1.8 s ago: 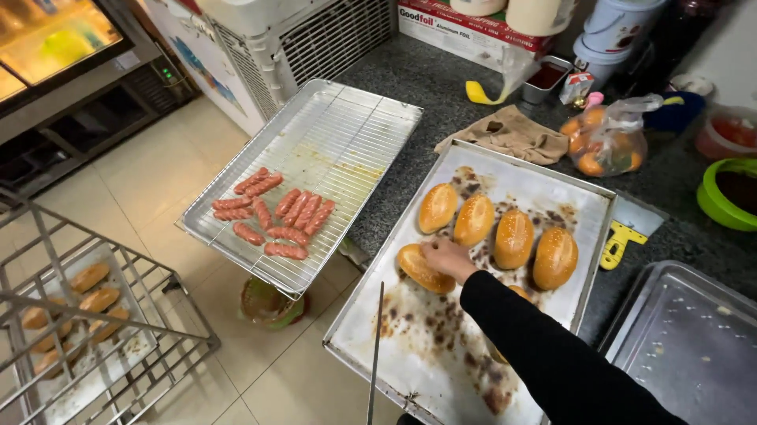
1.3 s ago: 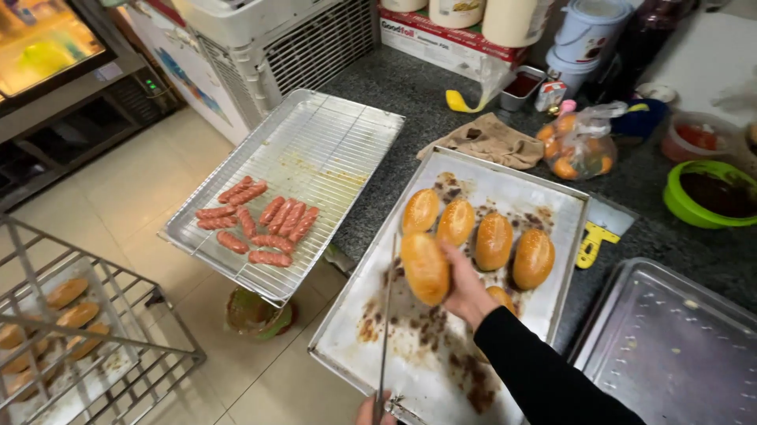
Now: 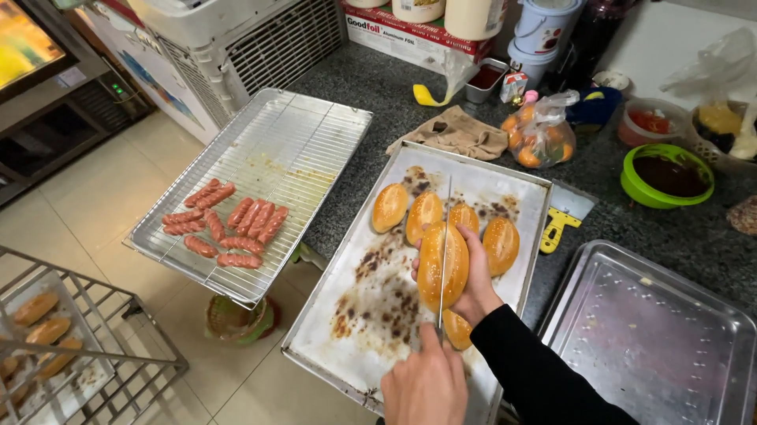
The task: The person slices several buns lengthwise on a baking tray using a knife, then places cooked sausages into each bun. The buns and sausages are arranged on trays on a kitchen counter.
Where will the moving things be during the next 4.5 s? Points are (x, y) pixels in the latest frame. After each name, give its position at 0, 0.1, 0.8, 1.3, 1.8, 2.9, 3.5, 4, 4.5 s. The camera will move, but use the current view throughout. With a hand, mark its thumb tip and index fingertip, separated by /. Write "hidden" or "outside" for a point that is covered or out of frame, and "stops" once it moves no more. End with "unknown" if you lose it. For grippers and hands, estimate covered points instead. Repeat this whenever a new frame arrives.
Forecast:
long knife: (444, 272) (443, 271) (449, 271) (455, 283) (453, 290) (388, 342) (630, 353) (575, 361) (582, 354)
sesame bun: (442, 267) (442, 267) (445, 267) (452, 258) (447, 265) (560, 251) (725, 314) (612, 292) (474, 298)
left hand: (447, 346)/(431, 338) (447, 346)/(432, 339) (448, 343)/(442, 344) (455, 364)/(431, 338) (451, 358)/(435, 351) (360, 423)/(351, 395) (542, 400)/(529, 383) (545, 410)/(538, 402) (268, 300)/(259, 289)
right hand: (457, 224)/(422, 236) (455, 222)/(420, 239) (459, 222)/(420, 229) (464, 215)/(431, 218) (458, 221)/(424, 228) (582, 234)/(562, 221) outside/(745, 292) (648, 284)/(629, 274) (496, 281)/(476, 279)

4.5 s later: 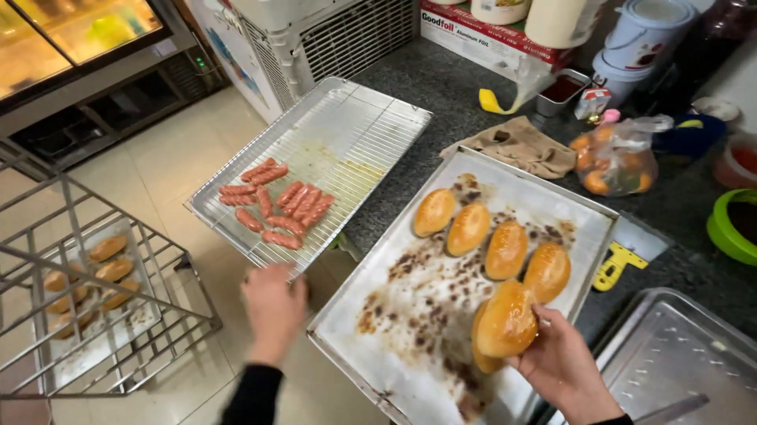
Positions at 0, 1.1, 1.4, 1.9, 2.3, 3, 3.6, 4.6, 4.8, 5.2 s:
sesame bun: (506, 320) (435, 325) (443, 332) (451, 326) (452, 327) (391, 278) (385, 271) stops
sesame bun: (484, 352) (484, 352) (484, 352) (484, 352) (484, 352) (484, 352) (484, 352) (482, 327) (479, 328) (468, 321)
scored sausage: (282, 240) (401, 314) (445, 333) (445, 324) (448, 324) (389, 276) (383, 268) stops
scored sausage: (286, 224) (286, 224) (286, 224) (286, 224) (286, 224) (286, 224) (286, 224) (297, 241) (296, 238) (386, 285)
left hand: (301, 280)/(295, 267) (394, 326)/(394, 327) (441, 341)/(446, 344) (449, 338)/(434, 323) (421, 338)/(420, 313) (374, 266)/(375, 264) (268, 237)/(281, 211) (300, 242)/(279, 266) (306, 235)/(289, 260) (386, 295)/(388, 306)
right hand: (534, 307)/(513, 300) (437, 318)/(445, 303) (449, 325)/(450, 307) (458, 330)/(462, 304) (459, 321)/(471, 301) (401, 278)/(410, 273) (511, 300)/(531, 297) (485, 313)/(503, 313) (477, 312)/(488, 314) (473, 310)/(472, 306)

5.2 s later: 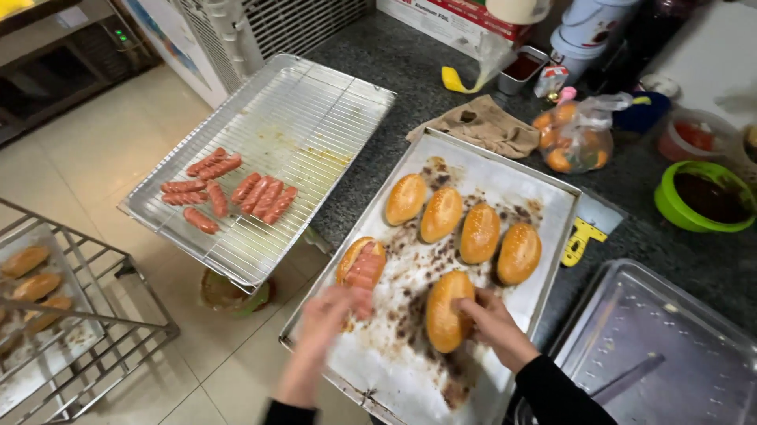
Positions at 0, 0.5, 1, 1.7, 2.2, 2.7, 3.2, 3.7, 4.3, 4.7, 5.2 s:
sesame bun: (450, 311) (446, 315) (444, 308) (425, 313) (398, 291) stops
sesame bun: (518, 253) (518, 253) (518, 253) (518, 253) (518, 253) (515, 249) (509, 248) (513, 255) (483, 310) (475, 309) (472, 313)
scored sausage: (364, 283) (450, 318) (443, 310) (424, 307) (398, 287) stops
scored sausage: (279, 204) (279, 204) (279, 204) (279, 204) (279, 204) (279, 204) (284, 201) (399, 264) (477, 310) (462, 306) (460, 307)
left hand: (365, 294)/(369, 305) (445, 325)/(445, 325) (445, 325)/(432, 312) (395, 329)/(394, 318) (376, 310)/(371, 296) (277, 220)/(266, 210) (283, 218)/(271, 217) (399, 282)/(394, 280) (473, 320)/(469, 316) (464, 323)/(453, 312) (430, 327)/(424, 312)
right hand: (455, 299)/(452, 293) (454, 310)/(450, 291) (454, 312)/(454, 291) (438, 301)/(449, 300) (411, 285)/(417, 280) (515, 242)/(542, 248) (517, 228)/(529, 245) (514, 243)/(530, 244) (481, 308)/(478, 284) (475, 309)/(472, 286) (474, 305)/(480, 285)

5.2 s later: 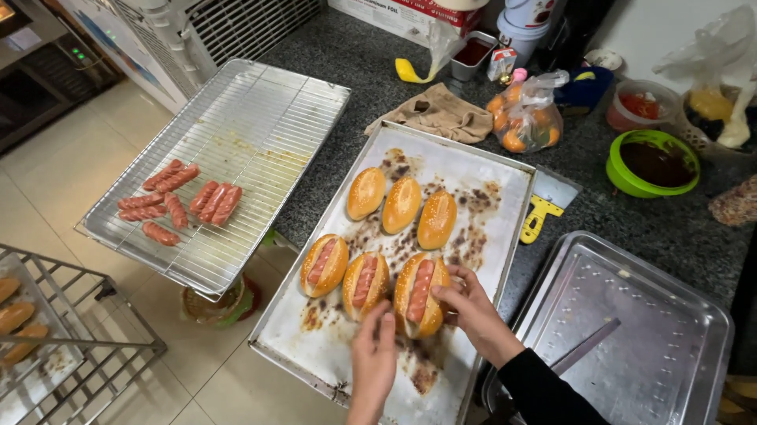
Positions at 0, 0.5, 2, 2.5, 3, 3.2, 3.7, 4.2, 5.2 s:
sesame bun: (436, 220) (436, 220) (432, 216) (440, 245) (448, 283) (448, 287) (445, 290) (442, 290) (463, 326)
scored sausage: (226, 205) (226, 205) (238, 206) (328, 218) (452, 284) (453, 284) (448, 287) (438, 288) (463, 319)
left hand: (392, 314)/(390, 300) (387, 328)/(385, 313) (247, 220)/(240, 227) (331, 244)/(330, 240) (446, 293)/(452, 295) (453, 299)/(448, 294) (450, 303)/(445, 298) (440, 305)/(428, 296) (442, 340)/(442, 327)
right hand: (433, 288)/(441, 269) (421, 301)/(430, 289) (424, 199)/(452, 206) (447, 238)/(456, 227) (456, 280)/(452, 258) (456, 288)/(454, 263) (455, 296)/(452, 271) (455, 301)/(455, 272) (477, 313)/(478, 310)

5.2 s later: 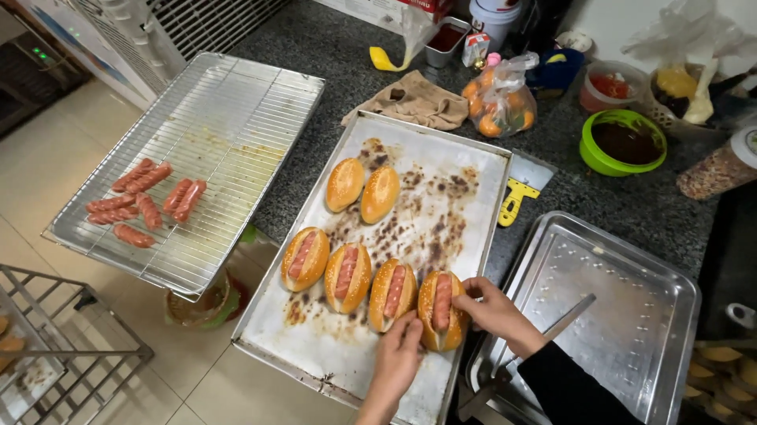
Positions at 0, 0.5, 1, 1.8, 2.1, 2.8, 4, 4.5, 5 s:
sesame bun: (380, 195) (380, 195) (380, 195) (373, 188) (373, 190) (408, 257) (443, 233) (448, 234) (439, 227)
scored sausage: (134, 236) (134, 236) (134, 236) (129, 231) (206, 226) (410, 260) (441, 229) (450, 232) (451, 229)
left hand: (421, 325)/(422, 313) (407, 339)/(406, 318) (175, 255)/(167, 251) (136, 222)/(149, 251) (209, 247)/(220, 245) (407, 273)/(410, 274) (424, 222)/(426, 228) (440, 223)/(433, 230) (191, 200)/(189, 203)
right hand: (454, 296)/(456, 294) (457, 296)/(462, 308) (395, 185)/(411, 188) (363, 173)/(393, 182) (373, 181)/(381, 177) (420, 258)/(417, 235) (453, 226)/(461, 222) (464, 232)/(471, 227) (391, 172)/(407, 173)

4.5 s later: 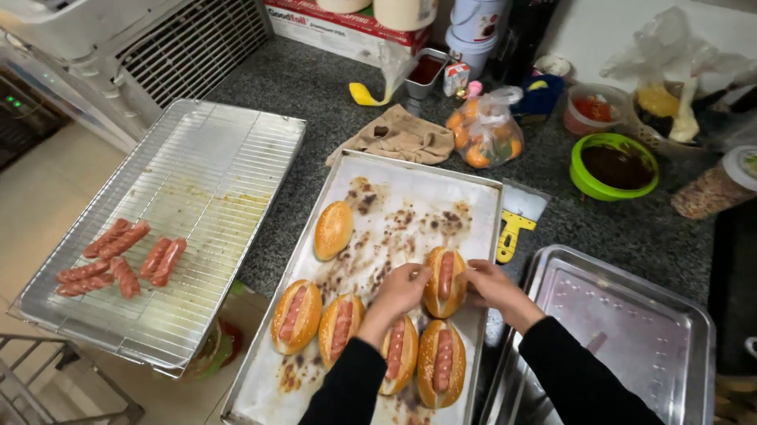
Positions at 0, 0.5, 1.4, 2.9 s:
sesame bun: (332, 230) (332, 230) (324, 229) (390, 293)
scored sausage: (168, 261) (168, 261) (169, 258) (384, 297)
left hand: (435, 268)/(427, 272) (166, 268)/(165, 270) (175, 265)/(175, 272) (390, 315)/(378, 310)
right hand: (460, 274)/(467, 265) (379, 218)/(396, 214) (312, 216)/(341, 219) (401, 305)/(403, 273)

